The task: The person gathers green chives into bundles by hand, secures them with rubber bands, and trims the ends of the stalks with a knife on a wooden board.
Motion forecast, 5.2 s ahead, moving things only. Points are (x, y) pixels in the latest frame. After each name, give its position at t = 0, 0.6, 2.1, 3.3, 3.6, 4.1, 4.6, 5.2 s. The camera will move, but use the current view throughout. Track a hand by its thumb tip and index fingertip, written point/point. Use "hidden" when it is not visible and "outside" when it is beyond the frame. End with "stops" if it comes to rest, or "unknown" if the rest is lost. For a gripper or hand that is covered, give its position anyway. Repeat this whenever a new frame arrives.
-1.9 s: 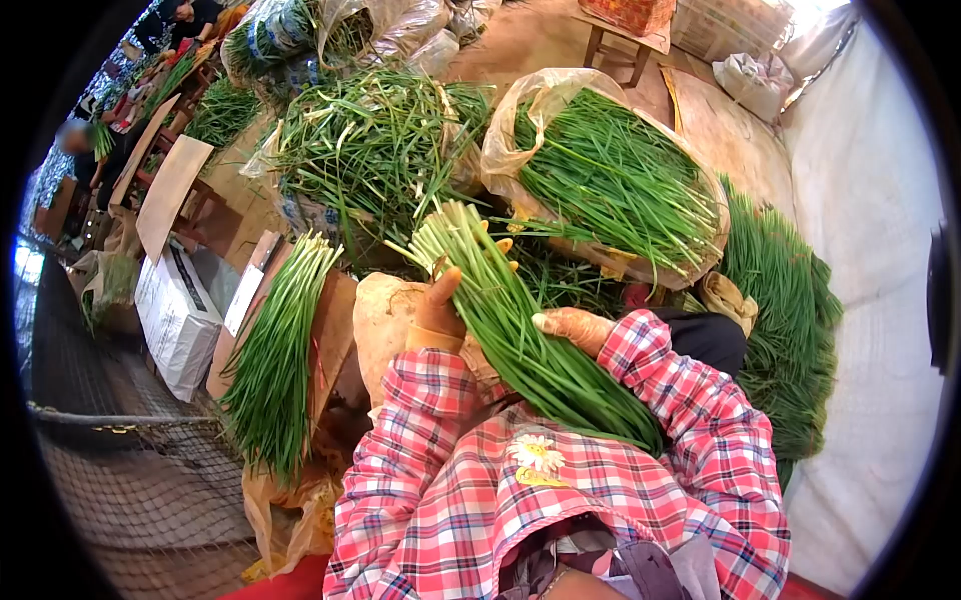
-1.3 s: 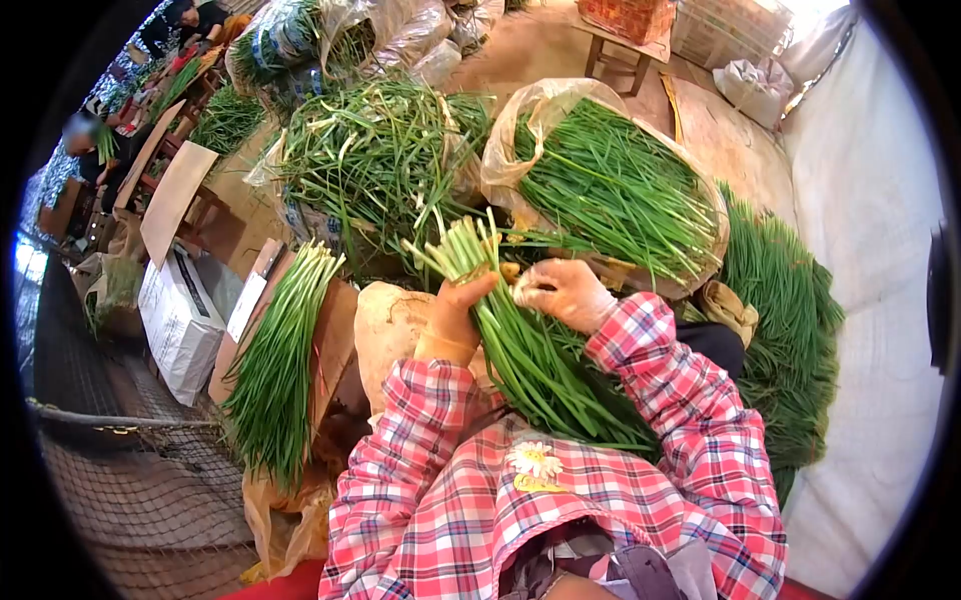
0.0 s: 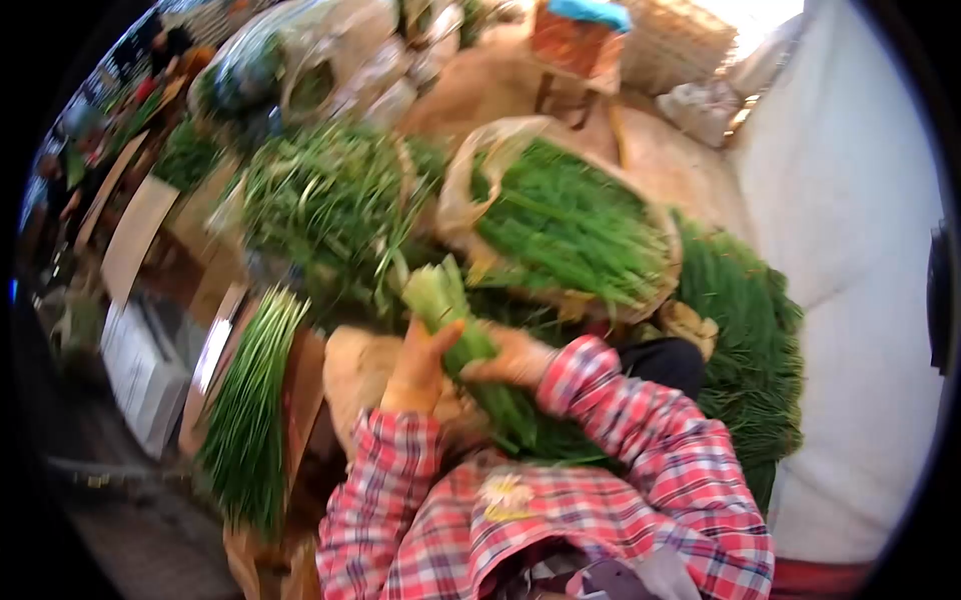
bunch of green chives: (483, 367) (497, 382) (497, 387) (479, 410) (479, 398) (487, 395) (480, 409) (472, 397)
left hand: (455, 332)/(450, 300) (452, 335)/(452, 294) (470, 338)/(462, 311) (429, 348)/(434, 334) (437, 338)/(435, 319) (441, 323)/(440, 306) (409, 337)/(406, 321) (448, 349)/(434, 313)
right hand: (469, 370)/(463, 328) (525, 322)/(511, 311) (470, 324)/(470, 317) (525, 360)/(528, 359) (497, 344)/(494, 351) (470, 362)/(462, 344) (576, 307)/(568, 302) (460, 308)/(460, 301)

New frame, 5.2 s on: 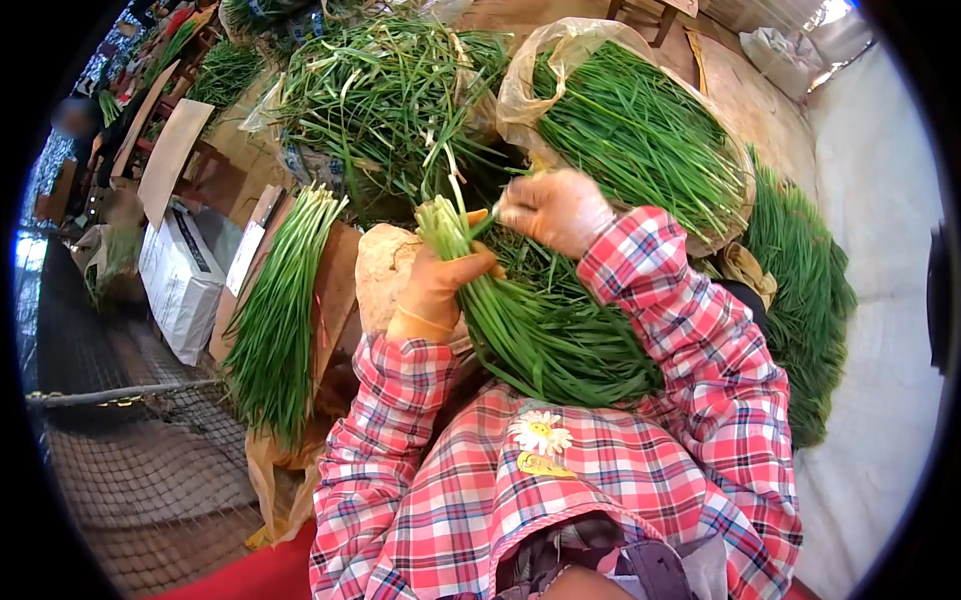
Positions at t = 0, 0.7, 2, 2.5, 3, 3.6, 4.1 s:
bunch of green chives: (510, 318) (348, 202) (445, 197) (471, 133) (524, 248) (517, 266) (502, 260)
left hand: (488, 258)/(477, 215) (242, 200)/(207, 154) (293, 174)/(260, 114) (472, 69)/(452, 47) (484, 169)/(512, 128) (514, 191)/(522, 149) (488, 189)/(483, 159)
right hand: (507, 210)/(509, 202) (593, 253)/(588, 246) (553, 192)/(549, 183) (465, 202)/(482, 98) (517, 248)/(467, 237) (512, 190)/(502, 172) (526, 141)/(525, 142)

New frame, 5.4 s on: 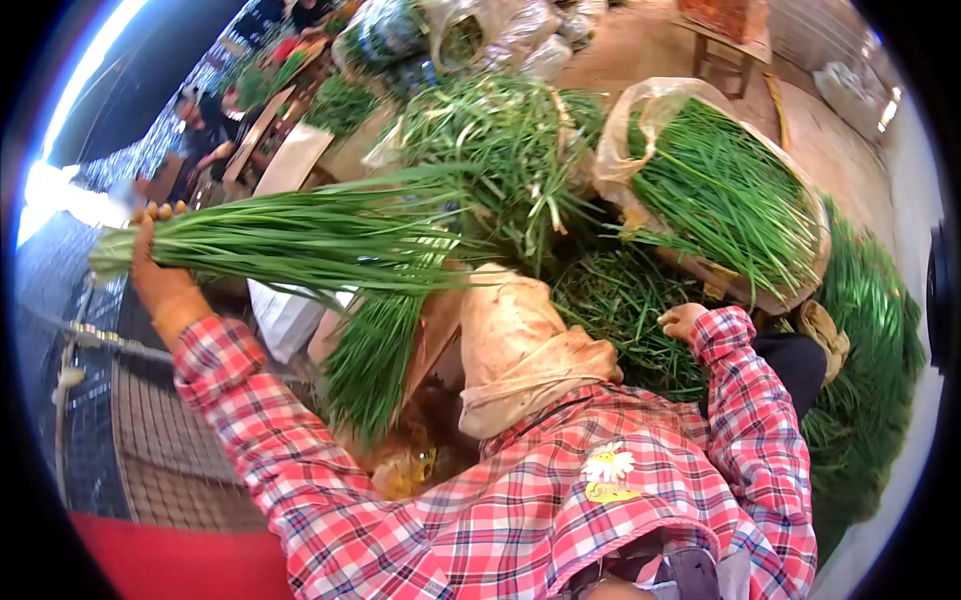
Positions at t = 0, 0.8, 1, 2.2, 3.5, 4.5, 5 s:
bunch of green chives: (278, 240) (364, 309) (358, 305) hidden hidden hidden hidden
left hand: (152, 219)/(148, 205) (398, 260)/(395, 249) (410, 260)/(380, 232) (412, 284)/(392, 272) (634, 256)/(632, 239) (725, 290)/(723, 295) (729, 285)/(727, 292)
right hand: (666, 333)/(660, 321) (536, 260)/(532, 248) (455, 274)/(442, 258) (366, 336)/(372, 328) (763, 291)/(794, 221) (774, 246)/(785, 179) (762, 266)/(779, 206)

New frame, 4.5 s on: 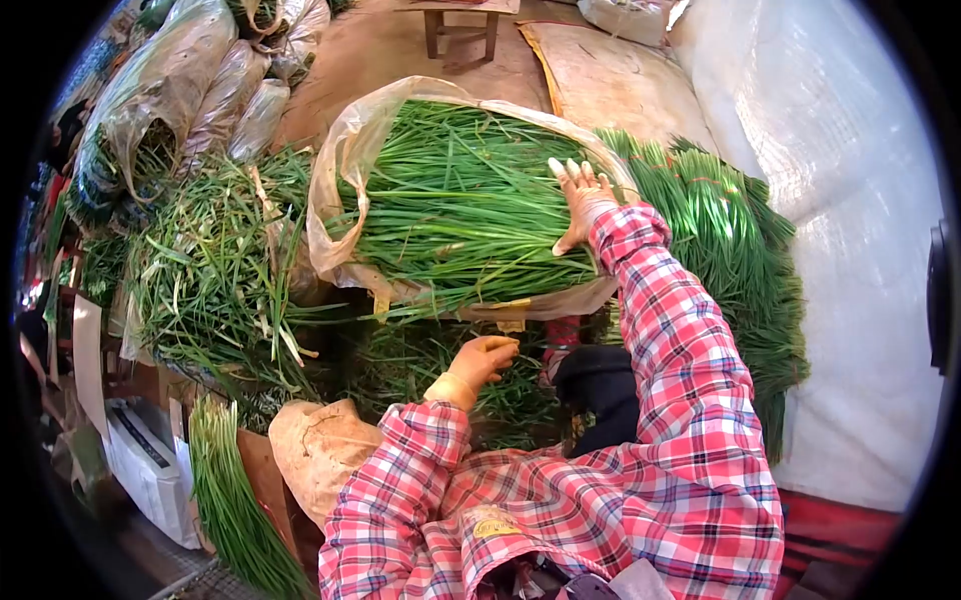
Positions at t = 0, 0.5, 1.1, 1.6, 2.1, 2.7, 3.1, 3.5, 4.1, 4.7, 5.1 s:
bunch of green chives: hidden hidden (483, 212) (489, 217) (513, 204) (526, 183) (428, 235) (344, 321) (145, 507) (196, 456) (142, 502)
left hand: (514, 344)/(515, 341) (516, 337)/(520, 335) (514, 321)/(522, 318) (526, 279)/(543, 281) (504, 261)/(503, 264) (484, 310)/(437, 291) (513, 312)/(516, 298) (362, 417)/(395, 355) (236, 573)/(214, 504) (321, 580)/(311, 510) (244, 574)/(207, 501)
right hand: (561, 252)/(554, 162) (554, 281)/(553, 204) (556, 254)/(567, 203) (552, 266)/(548, 228) (599, 251)/(586, 175) (593, 295)/(590, 284) (508, 391)/(526, 312) (521, 285)/(520, 243) (516, 288)/(511, 265) (356, 327)/(377, 319) (472, 224)/(464, 234)

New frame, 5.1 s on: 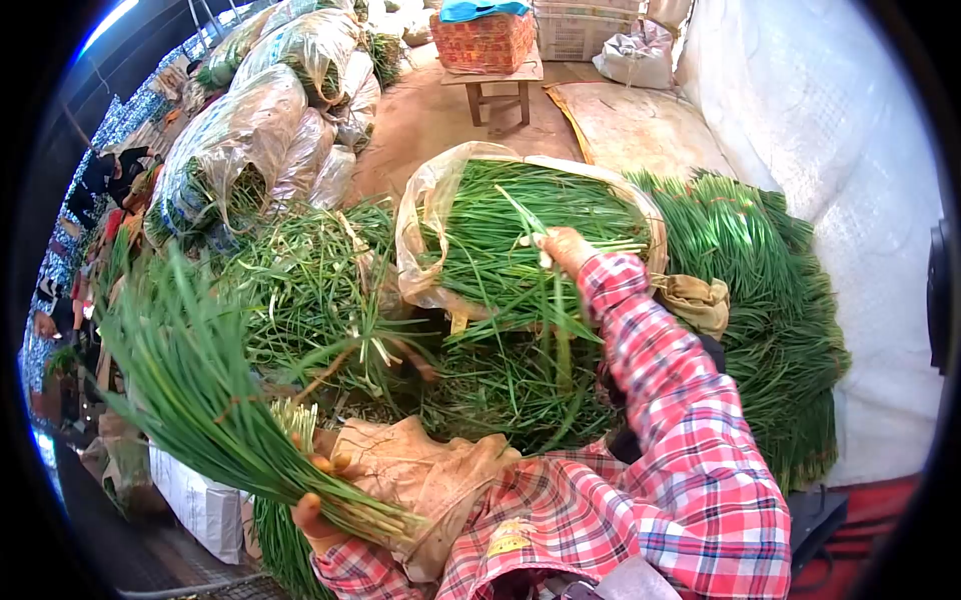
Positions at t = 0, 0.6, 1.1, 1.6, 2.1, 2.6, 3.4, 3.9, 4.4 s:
bunch of green chives: (233, 420) (425, 248) (488, 262) (433, 375) (332, 375) (272, 387) (242, 371) (379, 436) (376, 400)
left hand: (319, 498)/(298, 435) (463, 368)/(416, 344) (371, 412)/(395, 392) (345, 371)/(383, 311) (296, 341)/(292, 324) (172, 370)/(166, 347) (136, 377)/(130, 354) (330, 487)/(354, 480) (450, 493)/(433, 463)
right hand: (530, 237)/(525, 246) (434, 367)/(409, 303) (510, 288)/(479, 305) (480, 411)/(478, 429) (470, 400)/(431, 294) (481, 337)/(479, 333) (483, 469)/(455, 448) (389, 379)/(354, 391) (383, 425)/(360, 411)

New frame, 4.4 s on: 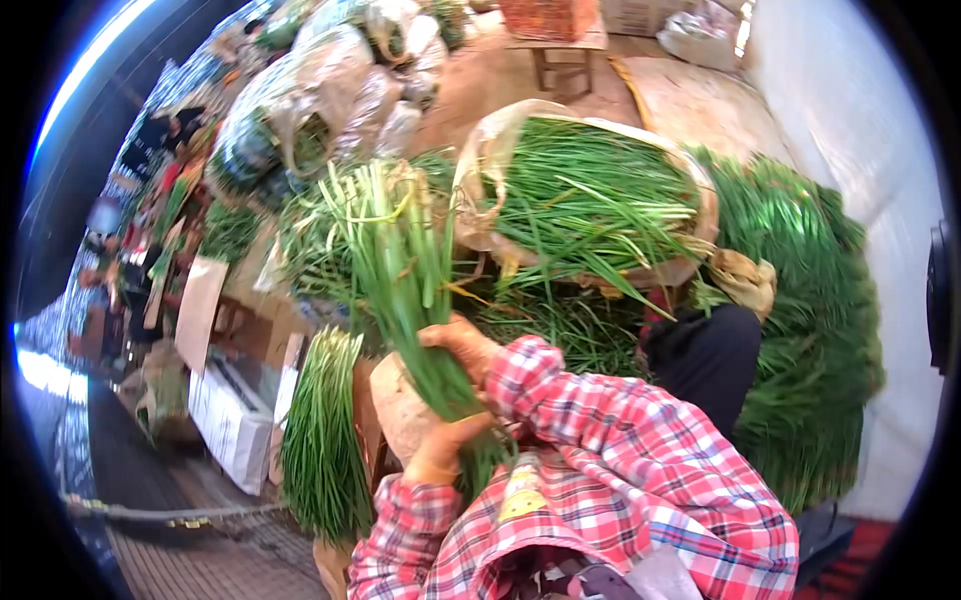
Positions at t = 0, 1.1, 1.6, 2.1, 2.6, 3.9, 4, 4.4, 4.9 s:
bunch of green chives: (417, 315) (419, 376) (411, 411) (411, 409) (365, 391) (341, 406) (392, 487) (377, 430) (414, 389)
left hand: (474, 417)/(463, 387) (430, 471)/(415, 445) (431, 483)/(413, 450) (427, 486)/(408, 453) (415, 497)/(406, 471) (410, 502)/(411, 481) (392, 501)/(394, 477) (408, 498)/(400, 462) (422, 474)/(403, 448)
right hand: (420, 337)/(401, 325) (482, 328)/(471, 268) (486, 283)/(476, 288) (508, 286)/(508, 276) (316, 481)/(317, 478) (299, 494)/(303, 488) (277, 496)/(280, 492) (298, 275)/(304, 270) (408, 284)/(413, 249)

